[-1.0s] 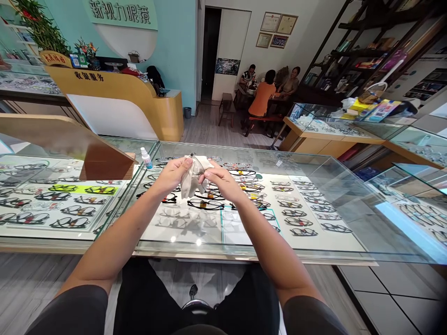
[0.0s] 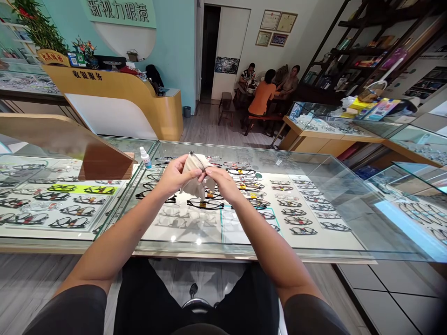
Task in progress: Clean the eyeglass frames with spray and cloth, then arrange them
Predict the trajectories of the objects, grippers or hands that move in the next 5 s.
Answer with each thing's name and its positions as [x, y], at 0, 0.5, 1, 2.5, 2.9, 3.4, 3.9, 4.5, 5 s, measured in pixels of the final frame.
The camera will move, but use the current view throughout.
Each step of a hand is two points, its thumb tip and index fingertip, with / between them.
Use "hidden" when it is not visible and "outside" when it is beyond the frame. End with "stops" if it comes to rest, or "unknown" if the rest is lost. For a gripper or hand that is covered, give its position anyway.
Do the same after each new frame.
beige cleaning cloth: [196, 174] [188, 177] [193, 179] [187, 172] [203, 223] [210, 237] [210, 231] stops
clear-framed eyeglasses: [200, 167] [194, 169] [199, 169] [209, 159] [223, 153] [220, 154] [211, 158] [207, 170] [203, 167]
left hand: [205, 172]/[198, 167] [198, 160]/[189, 171] [192, 157]/[192, 168] [178, 151]/[181, 160] [221, 210]/[212, 209] [228, 219]/[227, 214] [192, 172]/[191, 178] [206, 180]/[198, 156] [203, 174]/[194, 155]
right hand: [203, 169]/[200, 184] [197, 176]/[191, 190] [202, 171]/[198, 186] [218, 159]/[209, 172] [227, 153]/[219, 165] [226, 154]/[218, 166] [220, 158]/[215, 172] [213, 170]/[212, 187] [220, 162]/[216, 166]

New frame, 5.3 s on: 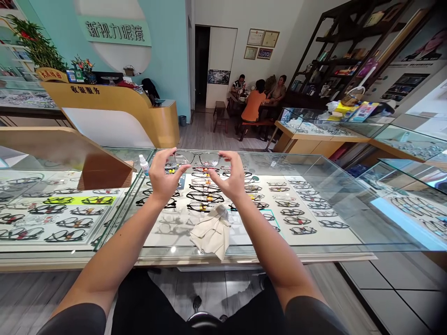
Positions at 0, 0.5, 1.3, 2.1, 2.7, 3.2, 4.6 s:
clear-framed eyeglasses: [196, 161] [193, 148] [212, 109] [208, 114] [213, 111] [213, 111] [210, 107]
left hand: [192, 165]/[177, 151] [186, 157]/[167, 139] [200, 125]/[173, 93] [182, 119]/[171, 102] [172, 121]/[174, 98] [175, 117]/[173, 97] [192, 121]/[173, 96]
right hand: [210, 169]/[217, 155] [210, 159]/[219, 143] [236, 124]/[248, 102] [231, 125]/[241, 107] [238, 123]/[248, 104] [237, 125]/[247, 105] [229, 121]/[242, 105]

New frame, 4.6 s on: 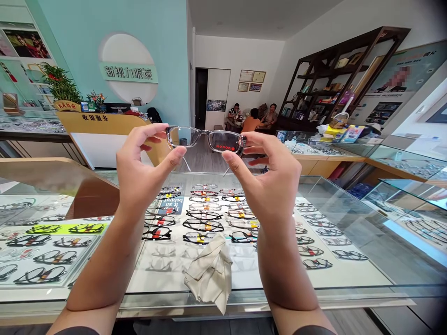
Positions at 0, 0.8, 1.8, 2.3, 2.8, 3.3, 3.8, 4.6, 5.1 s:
clear-framed eyeglasses: [205, 139] [199, 137] [196, 142] [201, 143] [203, 145] [202, 144] [203, 145] [199, 145] [209, 160]
left hand: [188, 151]/[170, 128] [190, 151]/[160, 123] [192, 161]/[147, 129] [195, 159]/[154, 125] [199, 156]/[159, 122] [206, 155]/[165, 115] [193, 166]/[162, 129] [182, 156]/[165, 127] [204, 187]/[185, 138]
right hand: [223, 152]/[236, 137] [219, 152]/[229, 122] [238, 139]/[228, 130] [242, 141]/[226, 129] [240, 142]/[226, 125] [242, 141]/[225, 130] [242, 141]/[230, 140] [233, 144]/[225, 141] [208, 159]/[211, 164]

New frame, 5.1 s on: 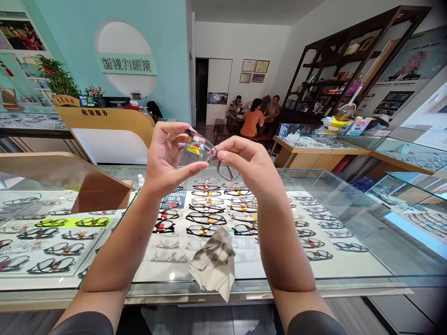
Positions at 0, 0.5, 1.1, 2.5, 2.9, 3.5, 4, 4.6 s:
clear-framed eyeglasses: [212, 154] [216, 141] [199, 136] hidden hidden hidden [169, 185] [169, 185]
round black eyeglasses with yellow tag: hidden hidden hidden [171, 186] [171, 186] [171, 187] [183, 170] [205, 145]
left hand: [207, 181]/[187, 130] [197, 146]/[183, 132] [212, 146]/[201, 152] unknown
right hand: [211, 152]/[215, 158] [219, 142]/[220, 147] [206, 150]/[199, 154] [205, 159]/[218, 171] [217, 160]/[224, 173] [214, 160]/[225, 172] [216, 165]/[231, 175] [200, 160]/[214, 165]

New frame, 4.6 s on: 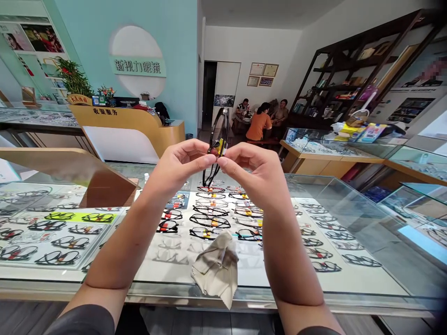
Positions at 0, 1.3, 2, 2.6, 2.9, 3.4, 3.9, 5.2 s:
round black eyeglasses with yellow tag: [217, 147] [217, 149] [209, 138] [206, 136] [216, 135] [221, 156] [236, 174] [202, 202]
small spray bottle: [147, 179] [147, 179] [147, 179] [147, 179] [147, 179] [147, 178] [147, 178] [189, 196]
left hand: [220, 157]/[211, 155] [222, 157]/[212, 157] [215, 146]/[205, 147] [211, 147]/[203, 144] [215, 153]/[211, 150] [152, 145]/[154, 153] [156, 182]/[147, 175] [195, 181]/[192, 200]
right hand: [210, 162]/[222, 167] [223, 148]/[243, 123] [242, 161]/[234, 122] [212, 164]/[210, 142] [198, 167]/[199, 148] [210, 174]/[206, 161] [226, 183]/[224, 172] [201, 205]/[191, 205]

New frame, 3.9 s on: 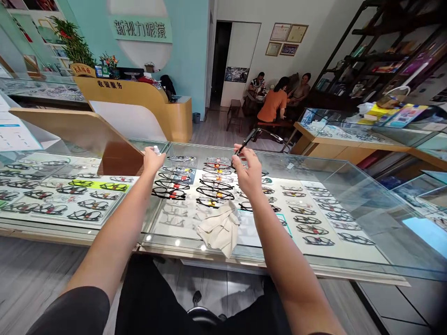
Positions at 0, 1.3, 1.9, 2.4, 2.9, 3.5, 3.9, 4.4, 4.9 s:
round black eyeglasses with yellow tag: [245, 144] [210, 163] [222, 159] [221, 160] [222, 159] [242, 149] stops
small spray bottle: [156, 152] [197, 165] [201, 167] [160, 144] [158, 152] [160, 153] stops
left hand: [165, 157]/[156, 150] [204, 152]/[199, 172] [204, 155]/[199, 172] [165, 149]/[162, 150] [162, 158]/[160, 154] [186, 152]/[181, 148] [231, 220]/[219, 214] [226, 214]/[218, 213] [225, 206]/[222, 208]
right hand: [234, 156]/[232, 147] [209, 174]/[199, 176] [219, 162]/[210, 163] [221, 161]/[212, 162] [222, 161]/[213, 160] [242, 149]/[233, 148] [244, 147]/[235, 147] [241, 149]/[232, 149] [240, 150]/[232, 149]

